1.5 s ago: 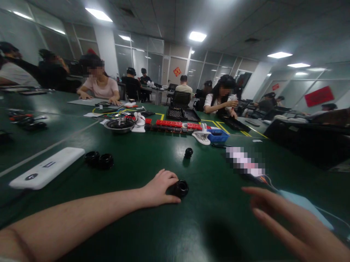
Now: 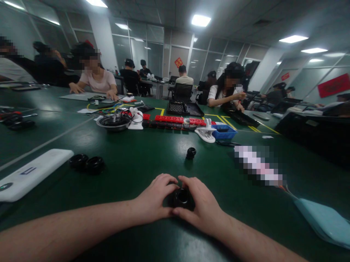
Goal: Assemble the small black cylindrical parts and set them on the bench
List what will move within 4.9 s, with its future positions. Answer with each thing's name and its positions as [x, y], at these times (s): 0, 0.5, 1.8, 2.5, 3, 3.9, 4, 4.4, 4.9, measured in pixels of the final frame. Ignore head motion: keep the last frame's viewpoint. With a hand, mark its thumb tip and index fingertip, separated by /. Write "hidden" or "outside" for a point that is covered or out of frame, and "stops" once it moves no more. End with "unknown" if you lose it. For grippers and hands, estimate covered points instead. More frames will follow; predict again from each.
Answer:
right hand: [154, 209]/[155, 178] [156, 208]/[155, 180] [154, 211]/[154, 178] [157, 208]/[154, 183] [157, 206]/[155, 180] [156, 210]/[156, 175] [156, 209]/[156, 177] [160, 211]/[154, 181] [161, 209]/[155, 179]

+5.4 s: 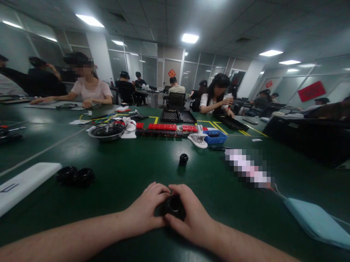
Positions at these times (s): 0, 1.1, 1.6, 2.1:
black cylindrical threaded part: [173, 205] [169, 208] [165, 209] [158, 211]
smartphone with lit screen: [248, 168] [248, 168] [246, 165] [259, 160]
left hand: [145, 220]/[152, 200] [144, 218]/[150, 200] [143, 215]/[150, 198] [137, 214]/[145, 197]
right hand: [148, 216]/[145, 188] [242, 154]/[263, 144] [223, 173]/[235, 155] [227, 170]/[256, 150]

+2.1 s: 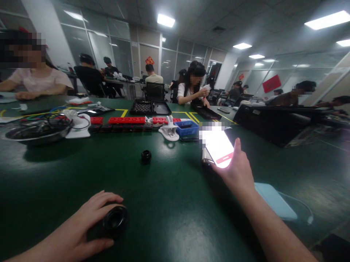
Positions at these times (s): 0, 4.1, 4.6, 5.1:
smartphone with lit screen: [218, 146] [198, 153] [198, 153] [211, 153]
right hand: [191, 159]/[216, 136] [180, 167]/[197, 141] [180, 167]/[197, 141] [187, 163]/[204, 142]

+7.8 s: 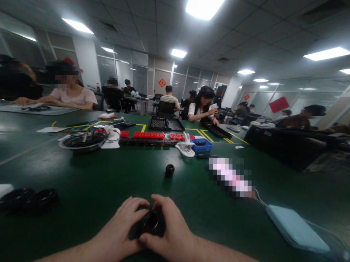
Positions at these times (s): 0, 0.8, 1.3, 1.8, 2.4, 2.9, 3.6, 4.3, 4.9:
right hand: [122, 241]/[128, 197] [124, 245]/[127, 196] [131, 241]/[128, 199] [123, 246]/[124, 202] [128, 241]/[124, 207] [124, 240]/[128, 199] [128, 245]/[126, 200] [121, 247]/[126, 197] [116, 254]/[126, 199]

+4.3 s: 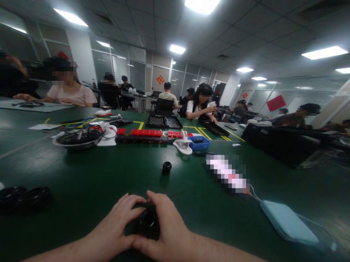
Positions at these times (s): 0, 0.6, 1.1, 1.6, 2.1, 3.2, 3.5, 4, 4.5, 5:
right hand: [117, 243]/[123, 194] [112, 249]/[122, 196] [111, 249]/[120, 196] [114, 245]/[124, 192] [117, 245]/[120, 195] [113, 250]/[123, 195] [123, 237]/[120, 198] [120, 238]/[118, 199] [118, 239]/[119, 200] [116, 234]/[119, 202]

